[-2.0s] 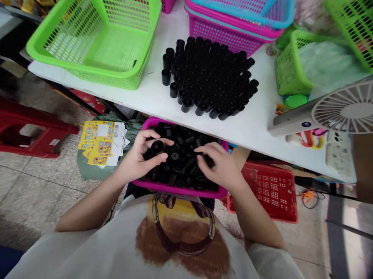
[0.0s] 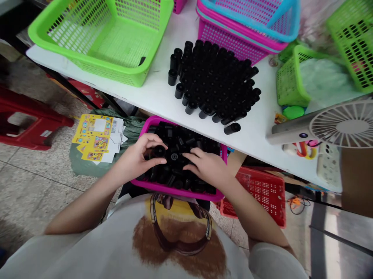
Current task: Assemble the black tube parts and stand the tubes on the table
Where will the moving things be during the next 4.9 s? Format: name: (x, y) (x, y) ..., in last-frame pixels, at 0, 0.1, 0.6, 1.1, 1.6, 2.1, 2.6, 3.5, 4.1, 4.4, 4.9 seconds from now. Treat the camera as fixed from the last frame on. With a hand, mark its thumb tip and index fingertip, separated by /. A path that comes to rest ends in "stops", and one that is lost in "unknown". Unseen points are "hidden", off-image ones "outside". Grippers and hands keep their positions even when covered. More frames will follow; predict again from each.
black plastic tube: (157, 152) (159, 154) (164, 158) (172, 160) (171, 163) (174, 167) (172, 125) (172, 103) stops
black plastic tube: hidden hidden hidden (192, 161) (191, 161) (194, 167) (222, 163) (215, 164) (212, 167) (209, 168) (244, 147)
left hand: (166, 159)/(158, 144) (169, 160)/(163, 147) (172, 165)/(171, 153) (182, 170)/(183, 155) (180, 172)/(184, 158) (183, 176)/(188, 161) (181, 131)/(176, 122) (192, 165)/(195, 160) (194, 169)/(201, 160) (194, 170)/(203, 163) (184, 154)/(186, 148)
right hand: (185, 165)/(184, 156) (183, 166)/(182, 159) (183, 160)/(180, 160) (196, 158)/(188, 157) (197, 158)/(188, 157) (196, 164)/(189, 162) (210, 164)/(220, 143) (210, 169)/(216, 158) (208, 172)/(209, 161) (204, 173)/(206, 161) (232, 149)/(247, 138)

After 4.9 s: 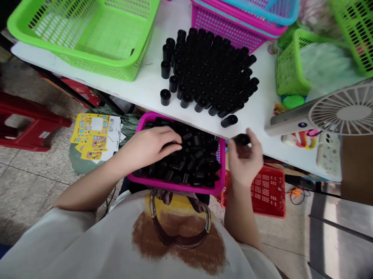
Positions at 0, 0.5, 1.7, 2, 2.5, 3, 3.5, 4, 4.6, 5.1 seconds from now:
black plastic tube: (241, 139) (248, 126) stops
black plastic tube: hidden hidden (207, 152) (207, 164) (197, 169) (230, 120) stops
black plastic tube: hidden hidden hidden hidden hidden (146, 143) (140, 140) (156, 149) (176, 158) (172, 109)
left hand: (180, 149)/(182, 143) (167, 183)/(176, 175) (166, 178)/(177, 177) (185, 162)/(183, 152) (189, 169)/(185, 159) (157, 144)/(157, 136) (145, 142)/(144, 131) (160, 155)/(162, 144) (177, 169)/(180, 137) (175, 117)/(179, 104)
right hand: (229, 142)/(244, 130) (244, 140)/(277, 122) (207, 159)/(208, 149) (204, 170)/(206, 160) (188, 174)/(186, 157) (220, 124)/(222, 113) (164, 171)/(159, 170) (168, 165)/(168, 150) (174, 166)/(170, 150) (187, 159)/(186, 144)

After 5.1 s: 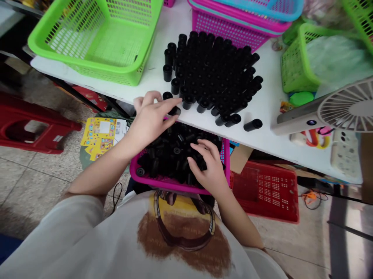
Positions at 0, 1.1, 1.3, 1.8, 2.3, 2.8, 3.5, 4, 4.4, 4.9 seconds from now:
black plastic tube: hidden (143, 172) (145, 165) (179, 170) (187, 168) (151, 100) (157, 95) stops
black plastic tube: hidden hidden hidden (211, 146) (215, 156) (229, 157) (203, 162) (203, 166) stops
left hand: (177, 119)/(181, 106) (141, 177)/(144, 169) (144, 179)/(141, 172) (183, 179)/(181, 156) (189, 177)/(187, 152) (154, 105)/(148, 100) (157, 166)/(156, 150) (157, 166)/(158, 162) (154, 152)/(150, 147) (155, 145)/(155, 143)
right hand: (190, 159)/(188, 145) (152, 173)/(151, 175) (159, 173)/(154, 170) (222, 146)/(204, 141) (216, 165)/(198, 149) (232, 157)/(225, 151) (197, 168)/(208, 163) stops

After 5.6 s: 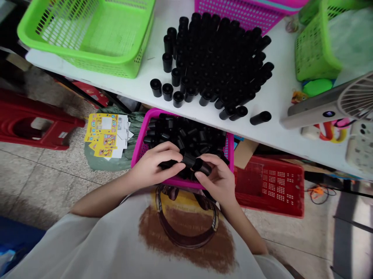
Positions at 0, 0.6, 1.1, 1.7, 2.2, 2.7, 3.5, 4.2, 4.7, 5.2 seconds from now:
black plastic tube: (203, 166) (271, 139) (265, 127) (265, 127) (265, 127) (265, 127) (265, 127) (265, 127) (265, 127) (271, 127)
black plastic tube: hidden hidden hidden (207, 151) (190, 161) (178, 170) (213, 112) stops
black plastic tube: hidden (138, 141) (132, 141) (170, 162) (171, 164) (169, 162) (165, 158) (172, 157) (178, 163) (142, 96)
left hand: (183, 164)/(182, 165) (152, 148)/(141, 133) (145, 145)/(138, 137) (179, 170)/(181, 160) (185, 173)/(185, 164) (178, 169)/(183, 173) (167, 152)/(173, 146) (177, 166)/(161, 135) (179, 173)/(171, 149) (154, 99)/(146, 93)
right hand: (196, 172)/(200, 160) (258, 138)/(275, 132) (229, 140)/(233, 130) (204, 154)/(197, 149) (185, 167)/(199, 175) (180, 168)/(161, 162) (197, 153)/(201, 153) (190, 166)/(196, 154) (178, 170)/(179, 163) (256, 131)/(282, 116)

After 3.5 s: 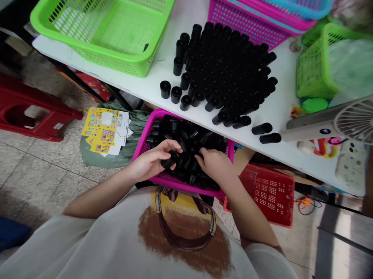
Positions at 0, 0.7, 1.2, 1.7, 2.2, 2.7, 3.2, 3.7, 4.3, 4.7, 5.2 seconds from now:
black plastic tube: (170, 160) (177, 159) (182, 166) (152, 95) hidden hidden hidden hidden hidden hidden hidden
black plastic tube: hidden hidden hidden hidden hidden hidden hidden (226, 153) (213, 160) (224, 161) (203, 166)
left hand: (172, 153)/(178, 148) (181, 168)/(168, 137) (183, 175)/(176, 151) (163, 100)/(156, 93) (197, 123)/(186, 65) (176, 117)/(167, 88) (173, 164)/(182, 147) (172, 156)/(173, 152) (164, 147)/(162, 140) (164, 145)/(165, 144) (172, 161)/(169, 161)
right hand: (198, 157)/(201, 157) (194, 169)/(201, 158) (181, 173)/(183, 166) (259, 141)/(284, 129) (211, 121)/(245, 98) (213, 142)/(208, 133) (186, 152)/(177, 149) (219, 154)/(216, 150) (206, 163)/(202, 156) (216, 164)/(216, 154) (195, 169)/(200, 155)

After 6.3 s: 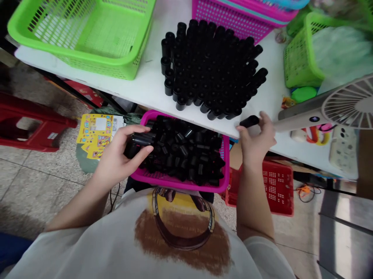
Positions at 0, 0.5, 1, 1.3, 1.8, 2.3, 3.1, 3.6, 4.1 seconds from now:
black plastic tube: (143, 139) (153, 142) (155, 153) (150, 153) (155, 149) (174, 153) (240, 127) (238, 123) (238, 123)
black plastic tube part: (131, 149) (137, 148) (142, 156) (138, 156) (141, 151) (154, 159) (127, 143) stops
left hand: (150, 150)/(144, 130) (157, 151)/(150, 135) (158, 156)/(159, 148) (156, 156)/(158, 149) (161, 157)/(157, 143) (174, 168)/(174, 153) (135, 136)/(120, 120) (134, 139)/(116, 125) (137, 146)/(124, 130)
right hand: (240, 124)/(261, 114) (160, 164)/(159, 162) (153, 157)/(150, 157) (158, 159)/(158, 161) (168, 156)/(170, 144) (181, 155)/(189, 165) (240, 128)/(246, 117) (166, 156)/(162, 156) (160, 153)/(158, 155)

